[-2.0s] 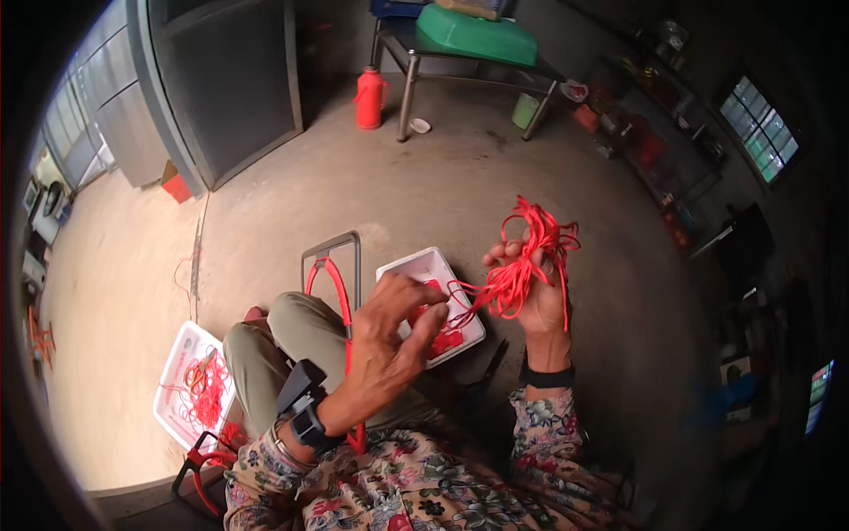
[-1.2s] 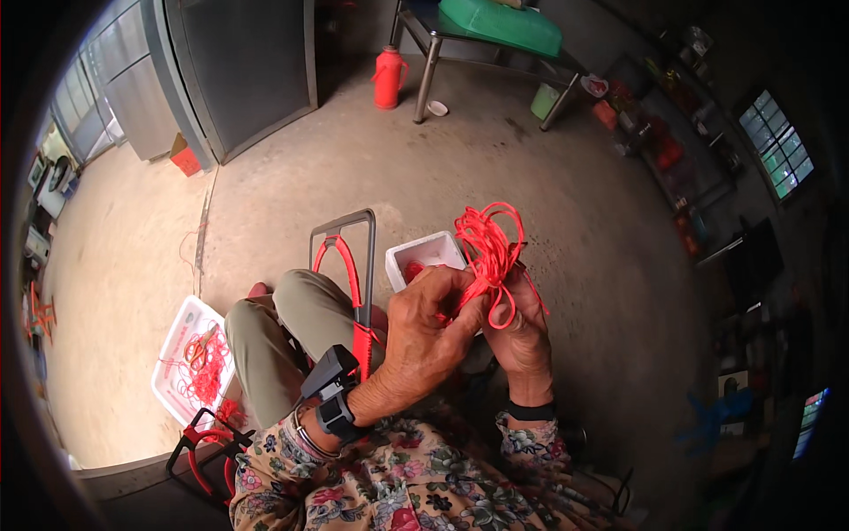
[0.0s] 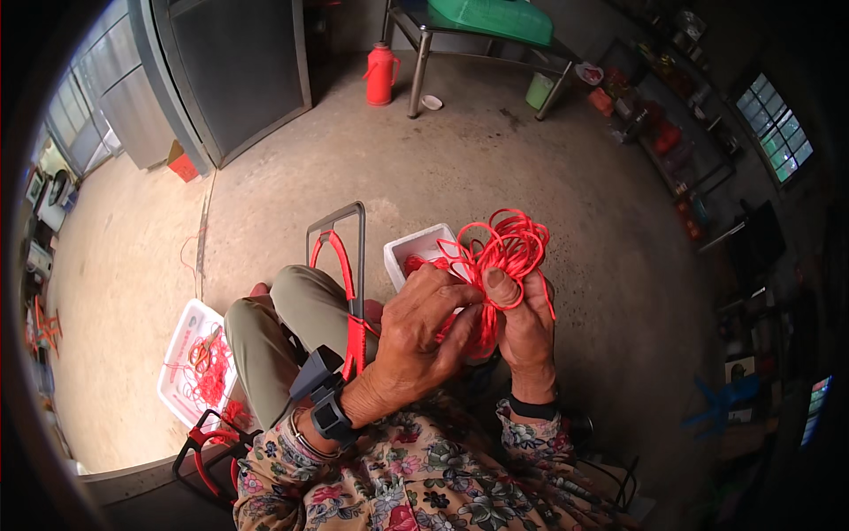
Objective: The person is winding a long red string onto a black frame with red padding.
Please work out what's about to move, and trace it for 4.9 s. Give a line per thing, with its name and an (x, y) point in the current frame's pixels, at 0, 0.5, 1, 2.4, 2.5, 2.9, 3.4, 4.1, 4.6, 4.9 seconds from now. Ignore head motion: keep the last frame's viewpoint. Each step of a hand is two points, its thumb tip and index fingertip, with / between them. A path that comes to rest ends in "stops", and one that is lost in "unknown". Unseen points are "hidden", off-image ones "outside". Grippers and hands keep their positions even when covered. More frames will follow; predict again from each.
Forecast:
bundle of red string: (499, 260) (494, 271) (468, 285) (477, 283) (474, 288) (487, 279) (614, 276) (628, 267) (625, 311) (602, 299)
left hand: (472, 316)/(474, 297) (474, 299)/(468, 306) (449, 278)/(453, 285) (470, 278)/(468, 280) (464, 275)/(462, 277) (480, 296)/(477, 292) (452, 305)/(444, 296) (378, 292)/(384, 296) (364, 324)/(370, 317) (302, 305)/(304, 291)
right hand: (496, 270)/(486, 255) (490, 281)/(480, 261) (521, 299)/(508, 284) (480, 308)/(486, 299) (474, 314)/(482, 304) (489, 305)/(470, 282) (656, 236)/(641, 234) (639, 242)/(629, 244) (632, 297)/(630, 297) (617, 277)/(619, 287)

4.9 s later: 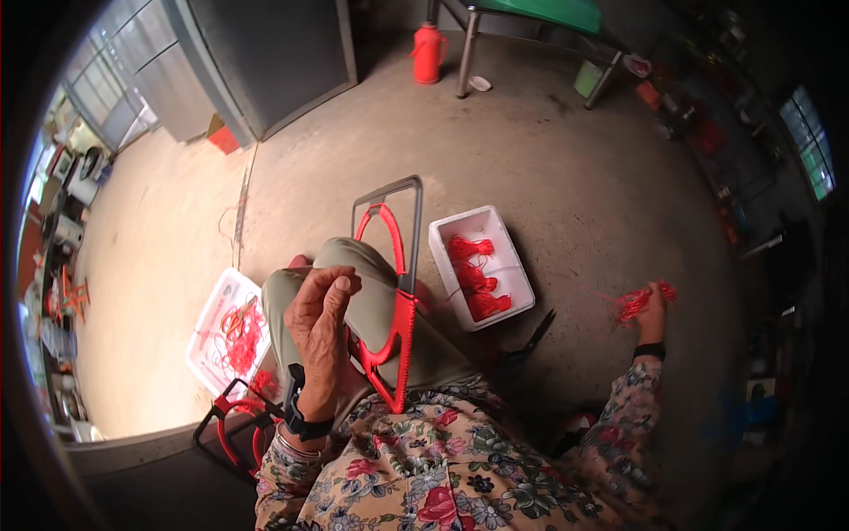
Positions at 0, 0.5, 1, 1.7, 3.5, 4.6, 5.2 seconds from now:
bundle of red string: (641, 301) (454, 297) (447, 325) (466, 292) (363, 260) (407, 295) (414, 289)
black frame with red padding: (394, 292) (396, 292) (396, 291) (410, 288) (395, 303) (341, 297) (345, 299)
left hand: (351, 285)/(353, 271) (396, 284)/(411, 291) (398, 291)/(409, 295) (418, 290)/(424, 294) (383, 294)/(388, 281) (337, 298)/(346, 286) (344, 303)/(352, 288)
right hand: (656, 278)/(657, 289) (435, 318)/(442, 313) (428, 340)/(427, 348) (443, 290)/(445, 301) (368, 256)/(360, 220) (393, 310)/(384, 320) (386, 317)/(388, 303)

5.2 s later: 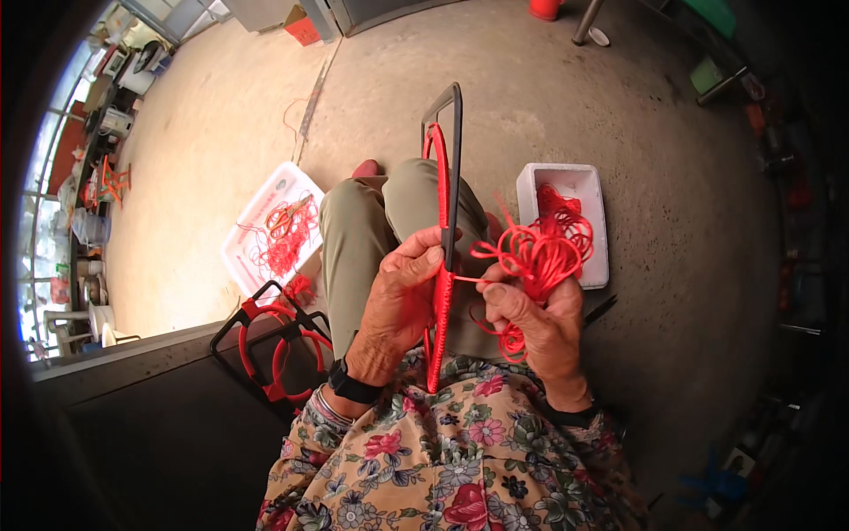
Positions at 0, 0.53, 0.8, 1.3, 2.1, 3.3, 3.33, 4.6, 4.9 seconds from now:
bundle of red string: (539, 263) (539, 270) (535, 267) (438, 222) (480, 218) (547, 284) (552, 295) (550, 288) (602, 324)
black frame with red padding: (444, 250) (438, 250) (445, 246) (495, 261) (492, 250) (498, 244) stops
left hand: (436, 250)/(449, 232) (427, 260)/(442, 232) (438, 255)/(452, 230) (479, 256)/(477, 239) (467, 231)/(479, 239) (482, 263)/(496, 253) (488, 264)/(501, 251) (497, 265)/(508, 240) (511, 277)/(518, 244)
right hand: (494, 290)/(498, 269) (488, 304)/(490, 290) (509, 282)/(499, 268) (469, 231)/(437, 178) (557, 265)/(562, 272) (576, 302)/(580, 279) (580, 311)/(586, 287) (530, 282)/(540, 279) (573, 323)/(591, 305)

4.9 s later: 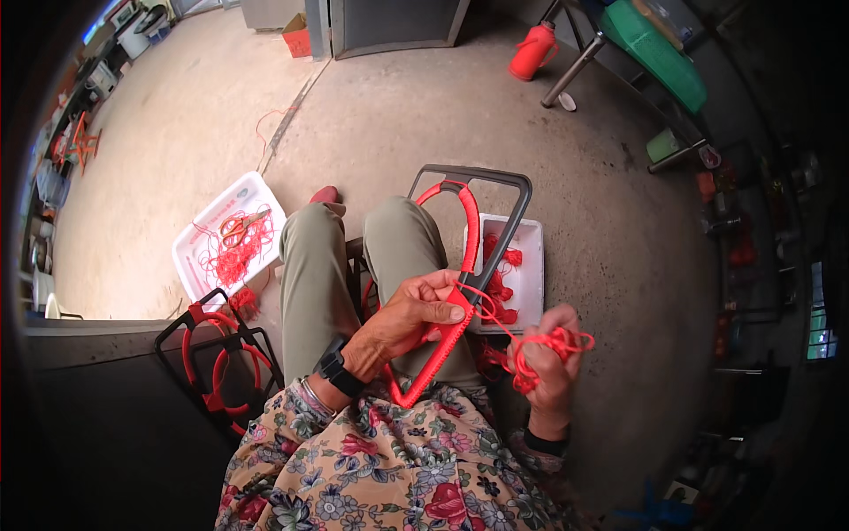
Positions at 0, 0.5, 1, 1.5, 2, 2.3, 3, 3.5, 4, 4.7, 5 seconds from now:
bundle of red string: (544, 353) (527, 386) (595, 300) (464, 312) (437, 259) (445, 276) (437, 271) (437, 278) (438, 277) (432, 275) (429, 274)
black frame with red padding: (460, 279) (466, 287) (462, 282) (462, 282) (447, 279) (442, 274) (421, 264) (421, 268) (426, 265) (440, 268) (441, 267)
left hand: (467, 312)/(473, 285) (469, 323)/(470, 264) (441, 275)/(447, 283) (439, 261)/(442, 274) (436, 265)/(433, 277) (421, 259)/(423, 271) (396, 242)/(402, 259) (401, 248)/(401, 265) (403, 248)/(406, 264) (378, 236)/(395, 254) (383, 241)/(400, 267)
right hand: (520, 352)/(535, 338) (475, 394)/(495, 377) (593, 291)/(600, 277) (440, 322)/(442, 312) (425, 271)/(435, 249) (436, 296)/(443, 252) (425, 286)/(417, 239) (433, 283)/(418, 245) (419, 298)/(423, 247) (436, 299)/(437, 255) (435, 298)/(435, 256)

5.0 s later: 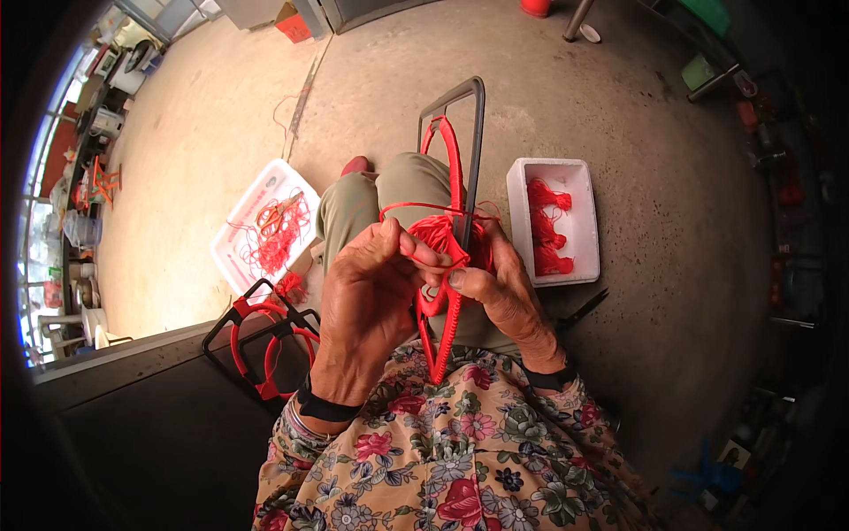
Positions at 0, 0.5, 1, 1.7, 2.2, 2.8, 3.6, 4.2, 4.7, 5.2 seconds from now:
bundle of red string: (448, 243) (452, 240) (455, 248) (451, 245) (477, 242) (580, 263) (532, 231) (448, 202) (515, 186) (523, 191)
black frame with red padding: (454, 236) (454, 233) (441, 235) (438, 238) (448, 235) (444, 236) (388, 231) (372, 232) (428, 227) (453, 237)
left hand: (377, 217)/(402, 244) (368, 214)/(392, 235) (366, 217)/(390, 233) (375, 231)/(400, 238) (371, 252)/(389, 238) (412, 249)/(417, 225) (380, 240)/(396, 240) (365, 233)/(386, 225) (418, 221)/(436, 225) (446, 237)/(460, 246)
right hand: (456, 272)/(456, 220) (452, 270)/(452, 224) (458, 273)/(442, 227) (461, 259)/(442, 216) (470, 253)/(469, 216) (588, 269)/(603, 265) (526, 231)/(507, 219) (405, 228)/(413, 192) (460, 213)/(469, 176) (466, 212)/(481, 183)

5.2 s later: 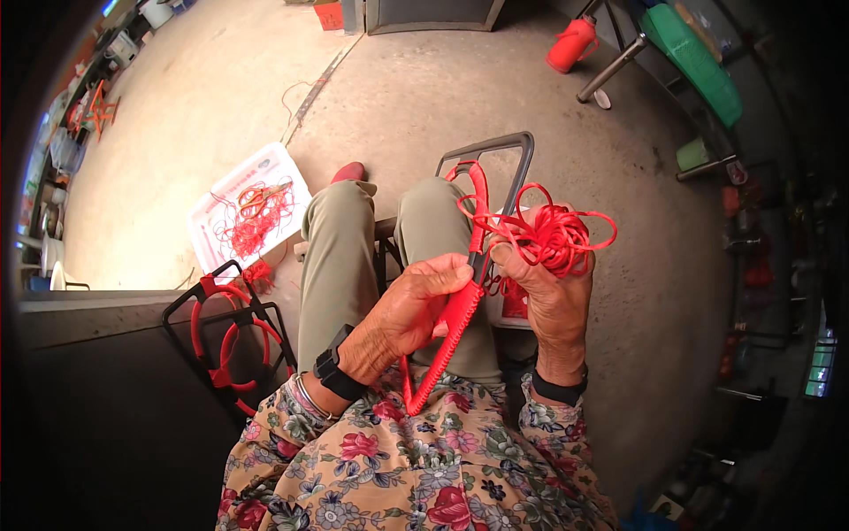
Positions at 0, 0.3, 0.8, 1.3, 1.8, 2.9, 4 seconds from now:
bundle of red string: (550, 240) (549, 248) (556, 270) (492, 305) (488, 254) (522, 241) (532, 272)
black frame with red padding: (472, 265) (470, 265) (465, 265) (451, 259) (451, 259) (451, 262) (481, 264)
left hand: (463, 264)/(472, 274) (462, 266)/(473, 274) (454, 278)/(474, 266) (444, 274)/(461, 262) (443, 265)/(452, 249) (437, 276)/(428, 271) (472, 267)/(481, 266)
right hand: (502, 247)/(516, 225) (499, 260)/(513, 236) (520, 286)/(517, 273) (457, 296)/(479, 268) (474, 255)/(475, 245) (516, 233)/(513, 225) (505, 272)/(526, 237)

